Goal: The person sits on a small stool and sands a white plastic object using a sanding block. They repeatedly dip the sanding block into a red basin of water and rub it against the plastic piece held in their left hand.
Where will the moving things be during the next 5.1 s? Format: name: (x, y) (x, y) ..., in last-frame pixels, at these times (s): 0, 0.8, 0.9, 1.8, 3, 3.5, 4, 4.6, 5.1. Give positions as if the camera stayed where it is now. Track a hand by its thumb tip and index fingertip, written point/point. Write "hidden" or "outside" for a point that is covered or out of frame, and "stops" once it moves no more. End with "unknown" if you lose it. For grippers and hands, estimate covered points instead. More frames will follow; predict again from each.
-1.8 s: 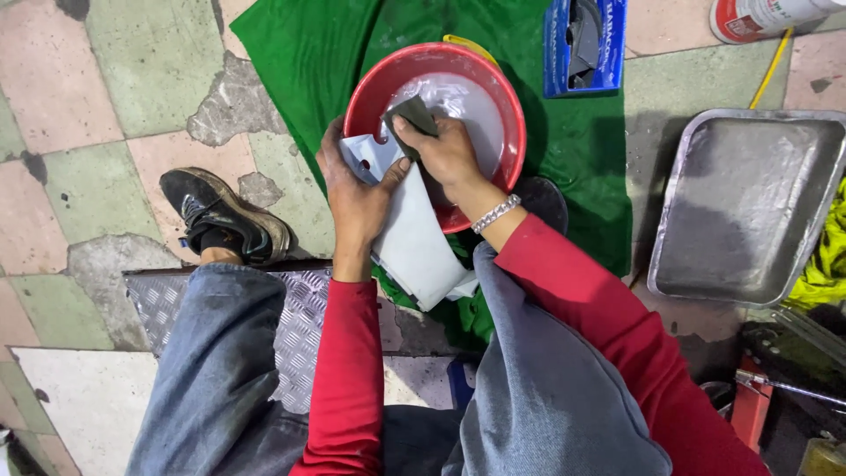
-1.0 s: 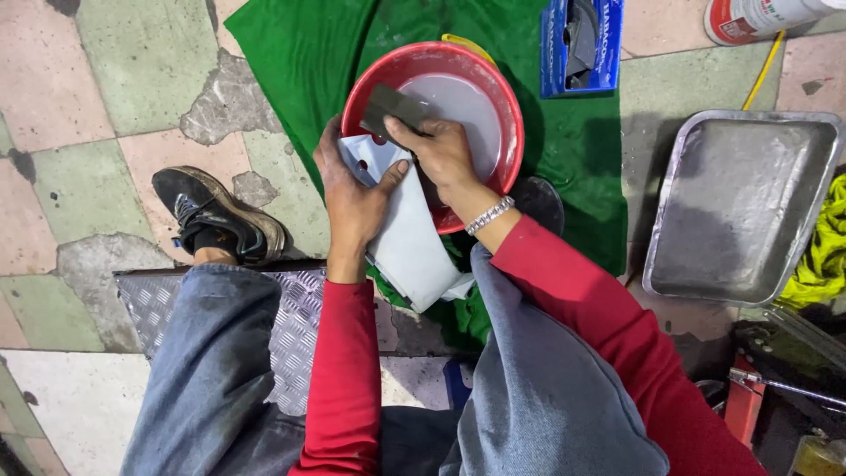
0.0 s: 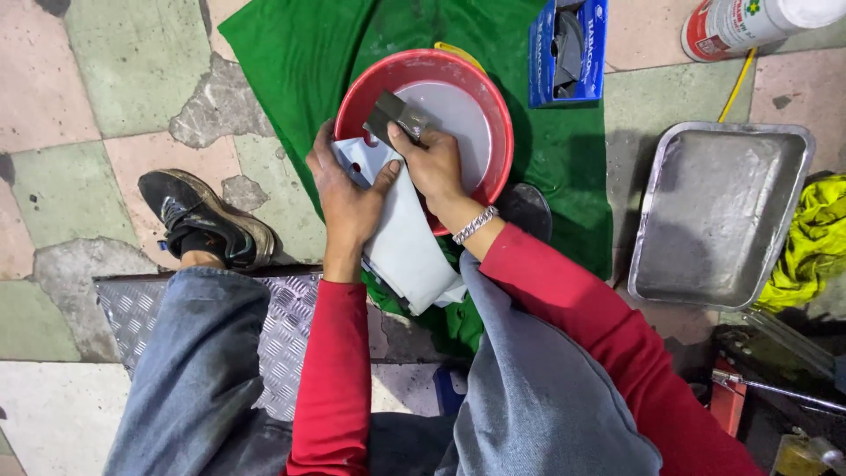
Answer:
dark sandpaper block: (395, 120) (398, 117) (397, 111) (400, 100) (403, 117) stops
right hand: (381, 123)/(391, 148) (377, 118)/(390, 146) (381, 116)/(395, 142) (394, 110)/(404, 113) (383, 120)/(396, 125) (382, 114)/(395, 123) (384, 125)/(402, 127) (385, 114)/(402, 120) (383, 117)/(398, 124)

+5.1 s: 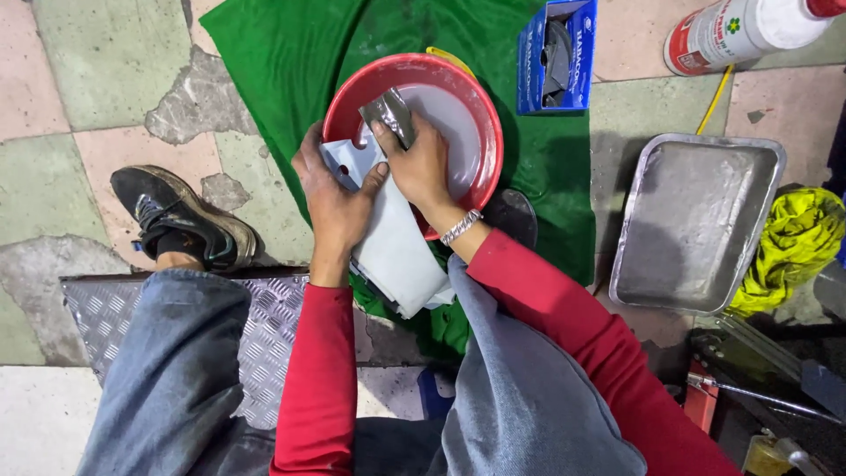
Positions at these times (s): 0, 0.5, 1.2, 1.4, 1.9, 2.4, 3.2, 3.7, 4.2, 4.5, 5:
dark sandpaper block: (389, 116) (391, 117) (411, 121) (402, 113) (396, 126) (391, 109) (394, 113) (393, 113) (392, 103) (398, 105) (398, 110)
right hand: (371, 120)/(387, 127) (374, 124)/(389, 135) (411, 135)/(420, 124) (387, 123)/(396, 130) (374, 132)/(391, 140) (373, 113)/(385, 131) (373, 126)/(386, 147) (374, 124)/(386, 150) (368, 114)/(381, 136) (372, 120)/(383, 135) (371, 120)/(389, 134)

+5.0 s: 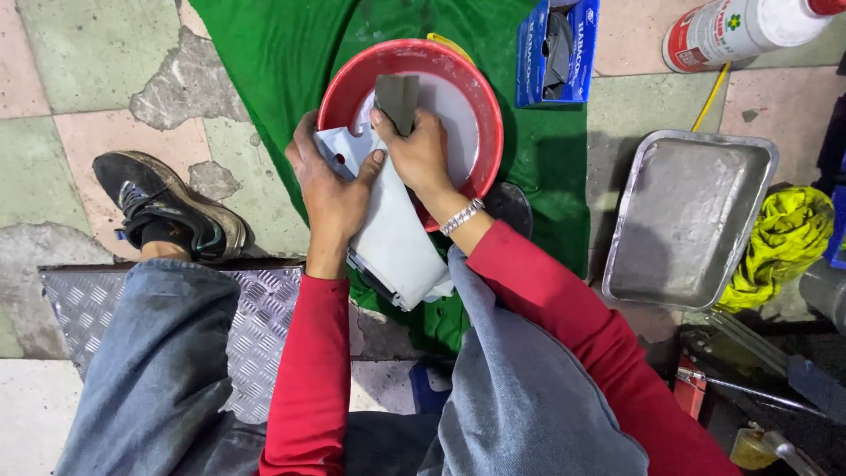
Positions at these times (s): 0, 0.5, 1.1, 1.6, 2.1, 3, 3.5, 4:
dark sandpaper block: (397, 99) (406, 102) (399, 101) (401, 92) (414, 139) (378, 114) (376, 115) (386, 148)
left hand: (384, 154)/(314, 110) (386, 152)/(314, 109) (385, 152)/(315, 109) (385, 150)/(313, 109) (356, 143)/(319, 113) (360, 127)/(360, 118) (393, 135)/(372, 93) (401, 152)/(390, 142)
right hand: (369, 109)/(386, 124) (378, 110)/(387, 124) (384, 117)/(393, 133) (389, 115)/(394, 115) (420, 120)/(407, 107) (402, 145)/(405, 85) (401, 142)/(399, 107) (401, 141)/(394, 125)

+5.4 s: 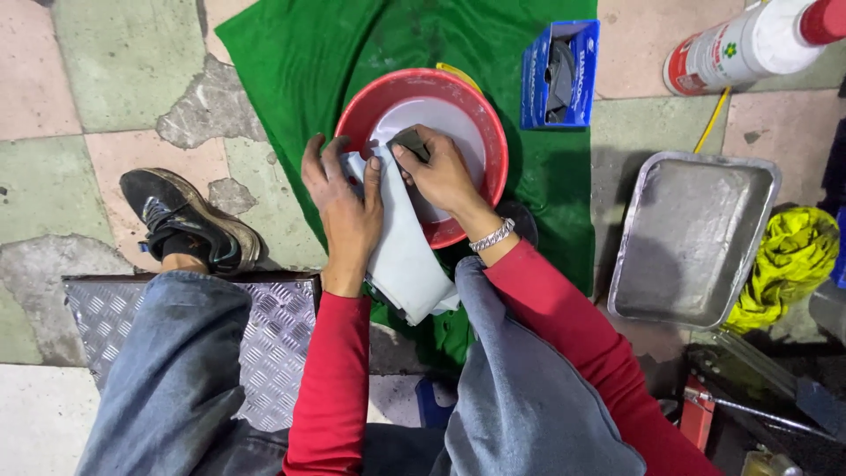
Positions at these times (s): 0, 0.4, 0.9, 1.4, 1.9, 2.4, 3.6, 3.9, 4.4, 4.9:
white plastic panel: (400, 243) (381, 267) (361, 305) (426, 335) (390, 319) (390, 319) (440, 274) (436, 273) (430, 269) (433, 266)
dark sandpaper block: (408, 143) (384, 174) (373, 204) (370, 176) (358, 171) (543, 194) (484, 164) (483, 153) (455, 176) (456, 174)
left hand: (378, 161)/(348, 138) (349, 186)/(318, 172) (320, 226)/(297, 212) (384, 246)/(370, 236) outside outside/(572, 408) (431, 202)/(347, 179) (425, 208)/(341, 186) (429, 209)/(351, 187) (431, 209)/(353, 188)
right hand: (396, 146)/(393, 151) (370, 171)/(376, 176) (374, 228)/(374, 214) (367, 190)/(363, 175) (353, 178)/(360, 186) (546, 189)/(509, 178) (469, 163)/(470, 166) (477, 163)/(480, 154) (435, 177)/(438, 181) (435, 175)/(440, 185)

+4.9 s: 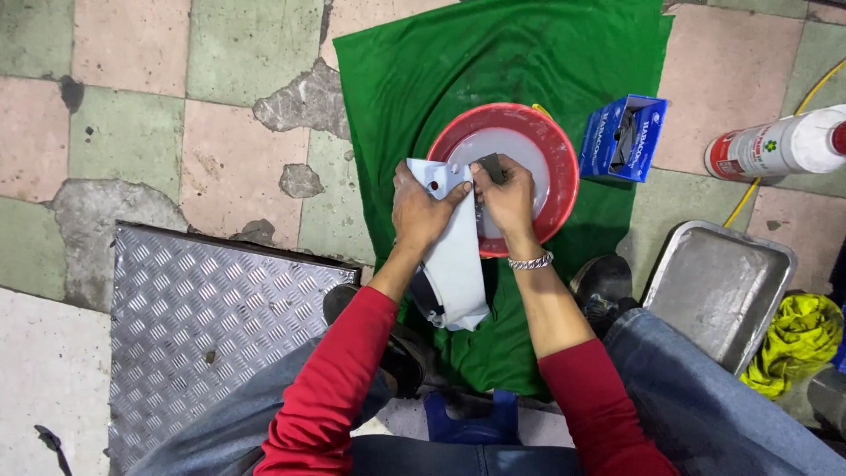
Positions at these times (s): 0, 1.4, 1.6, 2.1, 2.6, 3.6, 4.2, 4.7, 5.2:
white plastic panel: (451, 247) (430, 249) (416, 253) (388, 223) (376, 226) (380, 222) stops
dark sandpaper block: (490, 168) (496, 187) (503, 197) (493, 201) (491, 196) (489, 195) (488, 195) (490, 190) (490, 186)
left hand: (468, 187)/(408, 164) (462, 198)/(412, 158) (458, 210)/(411, 153) (462, 223)/(418, 141) (460, 217)/(418, 137) (466, 207)/(417, 132) (463, 206)/(416, 129) (469, 206)/(415, 129) (471, 205)/(413, 128)
right hand: (475, 166)/(476, 174) (476, 185)/(475, 184) (485, 192)/(485, 190) (474, 194)/(474, 193) (475, 191)/(475, 191) (475, 191)/(478, 190) (472, 191)/(478, 191) (474, 185)/(476, 189) (472, 179)/(473, 183)

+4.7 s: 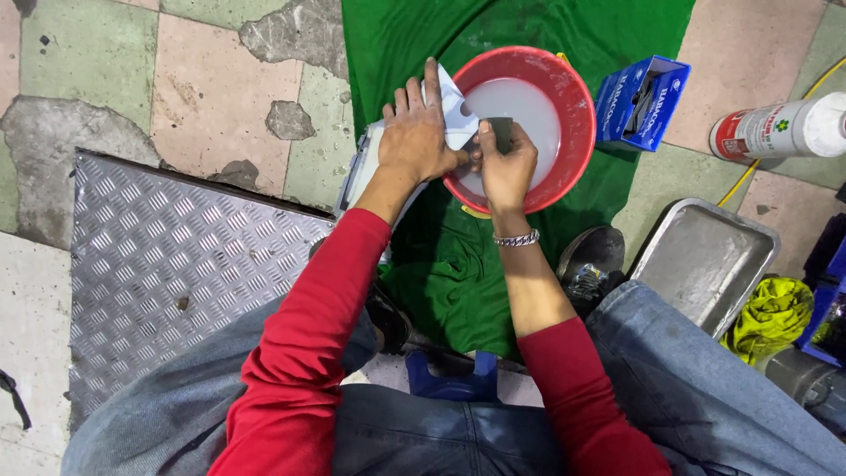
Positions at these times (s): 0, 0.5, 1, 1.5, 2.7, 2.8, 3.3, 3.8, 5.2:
right hand: (482, 126)/(483, 131) (481, 119)/(480, 124) (478, 116)/(478, 127) (481, 118)/(478, 122) (480, 120)/(477, 123) (483, 114)/(478, 118) (479, 119)/(477, 122) (482, 118)/(479, 119) (483, 111)/(478, 112)

